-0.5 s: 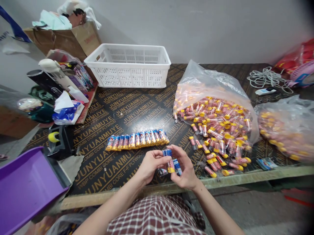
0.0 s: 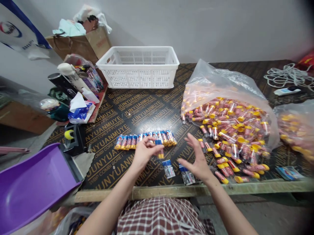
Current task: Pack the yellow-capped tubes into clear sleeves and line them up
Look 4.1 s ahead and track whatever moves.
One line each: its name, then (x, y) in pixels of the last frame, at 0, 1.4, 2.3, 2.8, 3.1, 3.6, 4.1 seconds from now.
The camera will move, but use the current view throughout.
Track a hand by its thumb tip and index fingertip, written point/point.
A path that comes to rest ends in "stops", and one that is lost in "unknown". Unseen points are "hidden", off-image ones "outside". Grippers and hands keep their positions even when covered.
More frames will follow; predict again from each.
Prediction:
yellow-capped tube: (160, 150) (135, 142) stops
clear sleeve with blue top: (159, 146) (135, 139) stops
yellow-capped tube: hidden (191, 152) (187, 152) (190, 147) (181, 151) (178, 151) (172, 155)
clear sleeve with blue top: (168, 168) (167, 165) (170, 165) (163, 148) (160, 144) (159, 145) (160, 147)
left hand: (163, 146)/(157, 142) (164, 160)/(162, 160) (166, 159)/(164, 160) (163, 144)/(160, 146) (158, 140)/(156, 142) stops
right hand: (180, 158)/(187, 137) (191, 152)/(191, 148) (189, 154)/(186, 147) (195, 154)/(194, 148) (187, 161)/(186, 152) (184, 162)/(183, 152) (179, 165)/(176, 156)

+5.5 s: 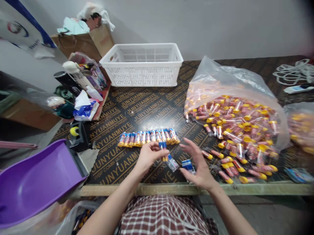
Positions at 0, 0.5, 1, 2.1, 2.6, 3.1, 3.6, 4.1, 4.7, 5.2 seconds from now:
yellow-capped tube: (164, 155) (132, 137) stops
clear sleeve with blue top: (163, 149) (131, 135) stops
yellow-capped tube: (207, 155) (207, 155) (206, 154) (190, 150) (184, 150) (173, 152) (178, 164) (175, 164) (127, 139) (127, 140)
clear sleeve with blue top: (172, 164) (172, 164) (169, 160) (170, 151) (164, 143) (164, 144) (177, 158) (174, 158) (126, 135) (127, 137)
left hand: (168, 152)/(163, 147) (138, 132)/(131, 129) (165, 157)/(163, 158) (171, 153)/(166, 150) (162, 137)/(161, 140) (167, 141)/(165, 141) (182, 158)/(181, 159) (180, 156)/(179, 158) (129, 130)/(124, 134) (167, 157)/(165, 158)
right hand: (182, 167)/(188, 142) (203, 155)/(204, 144) (204, 155)/(202, 150) (195, 158)/(193, 152) (189, 161)/(188, 152) (183, 165)/(177, 156) (182, 171)/(180, 147) (179, 171)/(181, 146) (206, 154)/(207, 145) (215, 153)/(213, 149)

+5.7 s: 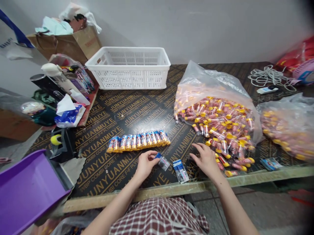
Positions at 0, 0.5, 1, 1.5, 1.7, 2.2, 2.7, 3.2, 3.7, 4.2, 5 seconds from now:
yellow-capped tube: (196, 155) (187, 159) (184, 157) (183, 153) (184, 154) (181, 154) (175, 153) (168, 153) (165, 164) (168, 168) (116, 144)
clear sleeve with blue top: (163, 162) (160, 152) (159, 149) (162, 163) (162, 163) (162, 162) (156, 151) (155, 147) (163, 157) (166, 162) (116, 141)
left hand: (161, 159)/(159, 155) (160, 149)/(157, 149) (158, 146)/(157, 148) (158, 161)/(160, 160) (157, 162)/(158, 164) (156, 159)/(157, 161) (155, 149)/(154, 150) (151, 144)/(152, 148) (167, 156)/(165, 155) (170, 162)/(168, 160) (116, 139)/(113, 139)
right hand: (193, 153)/(193, 145) (196, 156)/(193, 154) (182, 156)/(181, 153) (183, 156)/(182, 151) (184, 156)/(182, 152) (182, 157)/(179, 153) (180, 161)/(177, 152) (176, 164)/(172, 155) (171, 169)/(170, 149) (172, 176)/(167, 152) (179, 160)/(177, 147)

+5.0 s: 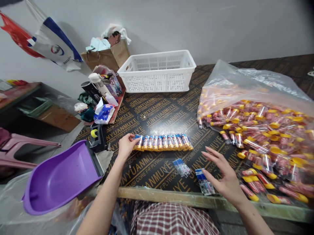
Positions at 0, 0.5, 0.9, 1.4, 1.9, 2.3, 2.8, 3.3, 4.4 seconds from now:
yellow-capped tube: hidden hidden (246, 172) (223, 165) (203, 162) (190, 160) (192, 169) (196, 175) hidden
clear sleeve with blue top: (182, 168) (182, 168) (183, 166) (181, 158) (180, 153) (178, 152) (189, 161) (193, 168) hidden
yellow-capped tube: hidden hidden hidden hidden (253, 193) (253, 193) (253, 193) (253, 193) (240, 182)
left hand: (140, 138)/(136, 138) (175, 161)/(173, 160) (175, 164)/(175, 164) (180, 156)/(177, 156) (175, 148)/(175, 152) (178, 149)/(177, 150) (190, 162)/(189, 161) (198, 171)/(194, 173) (151, 141)/(150, 145)
right hand: (205, 169)/(203, 154) (232, 163)/(229, 155) (244, 175)/(240, 170) (215, 162)/(216, 156) (206, 170)/(203, 160) (198, 173)/(191, 161) (195, 176)/(194, 156) (197, 185)/(196, 157) (233, 180)/(239, 183)

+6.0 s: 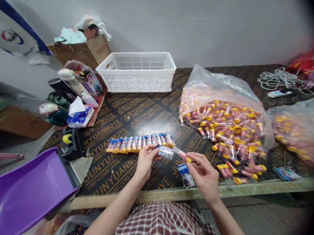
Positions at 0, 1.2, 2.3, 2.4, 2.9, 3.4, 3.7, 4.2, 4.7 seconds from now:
yellow-capped tube: (183, 155) (175, 155) (172, 173) (172, 173) (164, 165) (113, 144) (114, 145) (118, 146) (118, 146)
clear sleeve with blue top: (164, 152) (159, 149) (170, 167) (171, 166) (163, 159) (113, 141) (115, 142) (118, 143) (118, 143)
clear sleeve with blue top: hidden hidden hidden hidden hidden (176, 153) (175, 154) (167, 157) (159, 148)
left hand: (161, 149)/(157, 147) (154, 146)/(154, 149) (175, 167)/(176, 165) (176, 168)/(176, 167) (167, 161)/(166, 158) (117, 141)/(111, 139) (124, 135)/(122, 136) (168, 158)/(164, 156) (158, 147)/(156, 148)
right hand: (189, 163)/(187, 156) (183, 168)/(180, 158) (177, 181)/(171, 155) (177, 181)/(172, 155) (172, 167)/(173, 148) (180, 160)/(184, 145) (180, 160)/(182, 146) (211, 163)/(211, 154) (201, 156)/(199, 148)

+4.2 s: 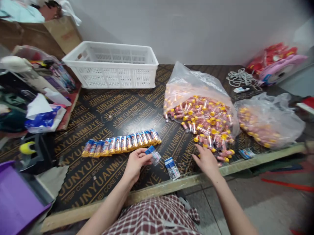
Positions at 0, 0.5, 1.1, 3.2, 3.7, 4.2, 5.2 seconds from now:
yellow-capped tube: hidden (184, 147) (153, 152) hidden (92, 150) stops
clear sleeve with blue top: (153, 154) (144, 146) (140, 146) hidden (93, 147) stops
yellow-capped tube: hidden hidden hidden (203, 156) (187, 153) (184, 155) (168, 151)
clear sleeve with blue top: hidden hidden hidden (171, 168) (171, 168) (171, 168) (149, 146)
left hand: (154, 155)/(150, 153) (143, 145)/(142, 147) (139, 142)/(138, 146) (106, 141)/(105, 142) (170, 164)/(166, 164) (168, 164)/(166, 165) (149, 144)/(148, 145)
right hand: (193, 153)/(193, 145) (184, 149)/(182, 142) (160, 163)/(155, 154) (203, 159)/(203, 155) (187, 154)/(185, 148) (185, 156)/(183, 150) (174, 159)/(171, 151)

